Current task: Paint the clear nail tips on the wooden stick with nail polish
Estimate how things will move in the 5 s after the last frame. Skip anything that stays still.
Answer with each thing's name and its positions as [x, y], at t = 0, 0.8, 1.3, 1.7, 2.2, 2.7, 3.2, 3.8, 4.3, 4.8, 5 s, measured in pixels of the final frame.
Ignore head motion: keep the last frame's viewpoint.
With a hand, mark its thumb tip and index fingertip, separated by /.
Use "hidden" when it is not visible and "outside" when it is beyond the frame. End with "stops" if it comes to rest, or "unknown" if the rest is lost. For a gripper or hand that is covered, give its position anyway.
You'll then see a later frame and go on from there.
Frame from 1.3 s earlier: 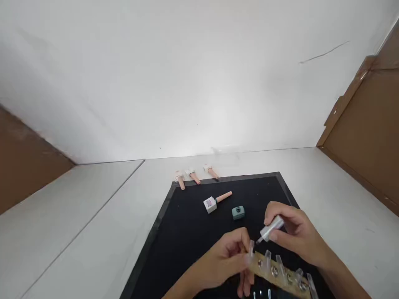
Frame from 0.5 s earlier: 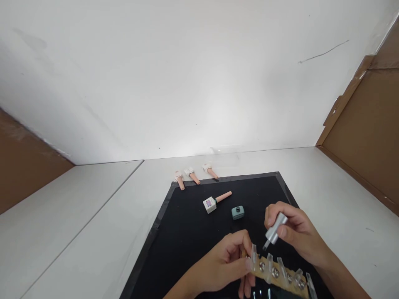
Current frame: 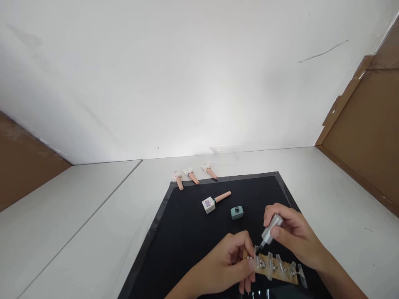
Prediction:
wooden stick with clear nail tips: [272, 267] [269, 262] [269, 261] [269, 261] [269, 261] [269, 261] [269, 260] [268, 260] [268, 261] stops
silver nail polish brush cap: [271, 230] [271, 226] [273, 235] [273, 229] [272, 231] [268, 239] [268, 231] [272, 229] [270, 239] [268, 231] [271, 230]
left hand: [258, 260]/[248, 260] [269, 265]/[250, 260] [268, 265]/[250, 259] [269, 264]/[251, 258] [268, 265]/[249, 258] [268, 261]/[250, 257] [267, 259]/[250, 256] [267, 263]/[249, 257] [268, 261]/[250, 257] [264, 257]/[249, 259] [261, 260]/[248, 259]
right hand: [268, 227]/[265, 231] [265, 220]/[266, 229] [263, 230]/[267, 238] [263, 223]/[266, 233] [264, 224]/[266, 233] [258, 234]/[265, 241] [257, 228]/[266, 236] [263, 225]/[266, 233] [264, 236]/[264, 242] [261, 227]/[263, 236] [269, 227]/[265, 234]

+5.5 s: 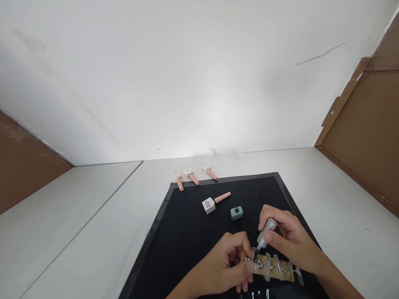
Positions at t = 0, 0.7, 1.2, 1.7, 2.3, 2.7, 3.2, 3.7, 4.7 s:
wooden stick with clear nail tips: [269, 267] [270, 266] [267, 263] [265, 262] [264, 262] [268, 268] [271, 276] [273, 274] [270, 285]
silver nail polish brush cap: [266, 234] [265, 236] [265, 227] [268, 224] [269, 226] [269, 224] [264, 231] [263, 238] [265, 233]
left hand: [258, 263]/[245, 262] [257, 262]/[245, 261] [258, 261]/[245, 260] [261, 268]/[247, 261] [261, 266]/[247, 259] [255, 261]/[244, 260] [249, 261]/[242, 259] [247, 257]/[241, 257] [246, 269]/[242, 265]
right hand: [263, 231]/[261, 235] [263, 234]/[261, 239] [258, 223]/[262, 230] [259, 220]/[266, 230] [260, 222]/[266, 230] [262, 219]/[261, 224] [258, 229]/[257, 233] [262, 240]/[256, 240] [262, 227]/[259, 232]

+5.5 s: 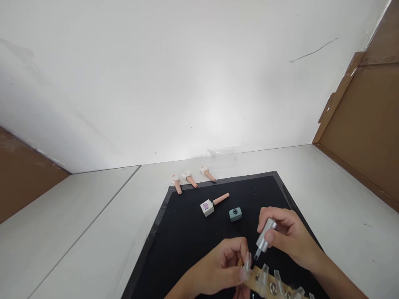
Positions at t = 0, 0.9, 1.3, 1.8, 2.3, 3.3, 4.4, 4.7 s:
silver nail polish brush cap: [265, 236] [262, 245] [262, 246] [271, 234] [264, 240] [265, 239] [269, 246] [269, 235]
left hand: [246, 272]/[242, 268] [252, 276]/[247, 271] [252, 270]/[248, 268] [251, 273]/[245, 269] [254, 271]/[247, 268] [256, 273]/[250, 269] [262, 276]/[253, 269] [264, 279]/[252, 271]
right hand: [261, 234]/[259, 239] [256, 243]/[258, 247] [255, 243]/[257, 248] [269, 230]/[272, 236] [257, 245]/[261, 244] [253, 240]/[260, 250] [255, 253]/[266, 258] [254, 236]/[265, 245]

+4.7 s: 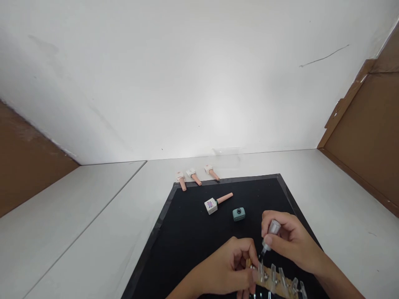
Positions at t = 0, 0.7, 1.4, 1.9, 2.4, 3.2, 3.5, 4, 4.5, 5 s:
silver nail polish brush cap: [271, 236] [269, 235] [268, 237] [272, 233] [272, 245] [266, 239] [266, 242] [268, 228] [267, 238] [265, 233]
left hand: [264, 274]/[253, 268] [264, 269]/[252, 264] [259, 271]/[249, 266] [256, 272]/[247, 267] [254, 269]/[246, 266] [256, 268]/[249, 265] [254, 269]/[247, 266] [252, 271]/[245, 268] [252, 272]/[245, 267] [254, 274]/[247, 268]
right hand: [257, 235]/[267, 245] [255, 235]/[266, 244] [258, 234]/[265, 245] [268, 232]/[266, 240] [268, 247]/[265, 249] [259, 242]/[260, 247] [260, 243]/[260, 247] [262, 228]/[262, 234] [261, 237]/[260, 240] [255, 232]/[258, 237]

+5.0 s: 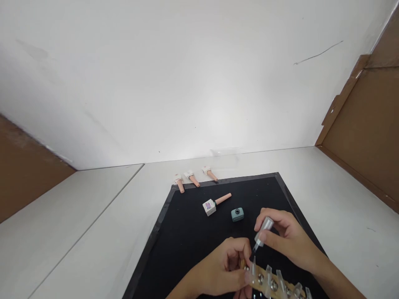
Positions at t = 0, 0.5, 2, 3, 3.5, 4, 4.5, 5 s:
wooden stick with clear nail tips: [274, 286] [272, 287] [253, 235] [267, 275] [270, 282] [271, 285] [269, 284] [257, 279]
silver nail polish brush cap: [263, 233] [266, 229] [273, 200] [249, 205] [240, 207] [250, 196] [248, 199] [269, 210]
left hand: [253, 277]/[246, 271] [248, 273]/[242, 269] [242, 241]/[240, 228] [262, 274]/[248, 266] [270, 289]/[253, 272] [269, 284]/[254, 273] [266, 277]/[252, 273] [252, 273]/[243, 269]
right hand: [253, 232]/[256, 237] [262, 231]/[260, 238] [273, 192]/[269, 199] [248, 207]/[245, 208] [237, 210]/[237, 213] [245, 198]/[243, 201] [244, 201]/[243, 203] [271, 206]/[259, 210]

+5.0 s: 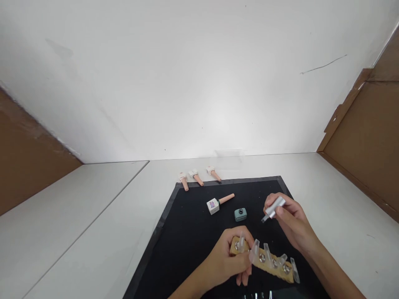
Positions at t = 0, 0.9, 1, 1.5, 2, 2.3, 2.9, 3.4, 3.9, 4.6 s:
wooden stick with clear nail tips: [262, 259] [265, 252] [265, 252] [262, 254] [263, 252] [261, 257] [263, 247] [262, 251] [264, 251] [259, 250]
silver nail polish brush cap: [274, 208] [270, 227] [270, 227] [275, 226] [272, 227] [274, 223] [273, 233] [276, 227] [273, 226] [286, 217]
right hand: [275, 205]/[265, 208] [271, 226]/[263, 232] [272, 227]/[264, 231] [277, 227]/[267, 229] [274, 230]/[266, 234] [274, 222]/[268, 226] [272, 234]/[269, 240] [275, 227]/[270, 233] [265, 222]/[268, 230] [287, 213]/[287, 225]

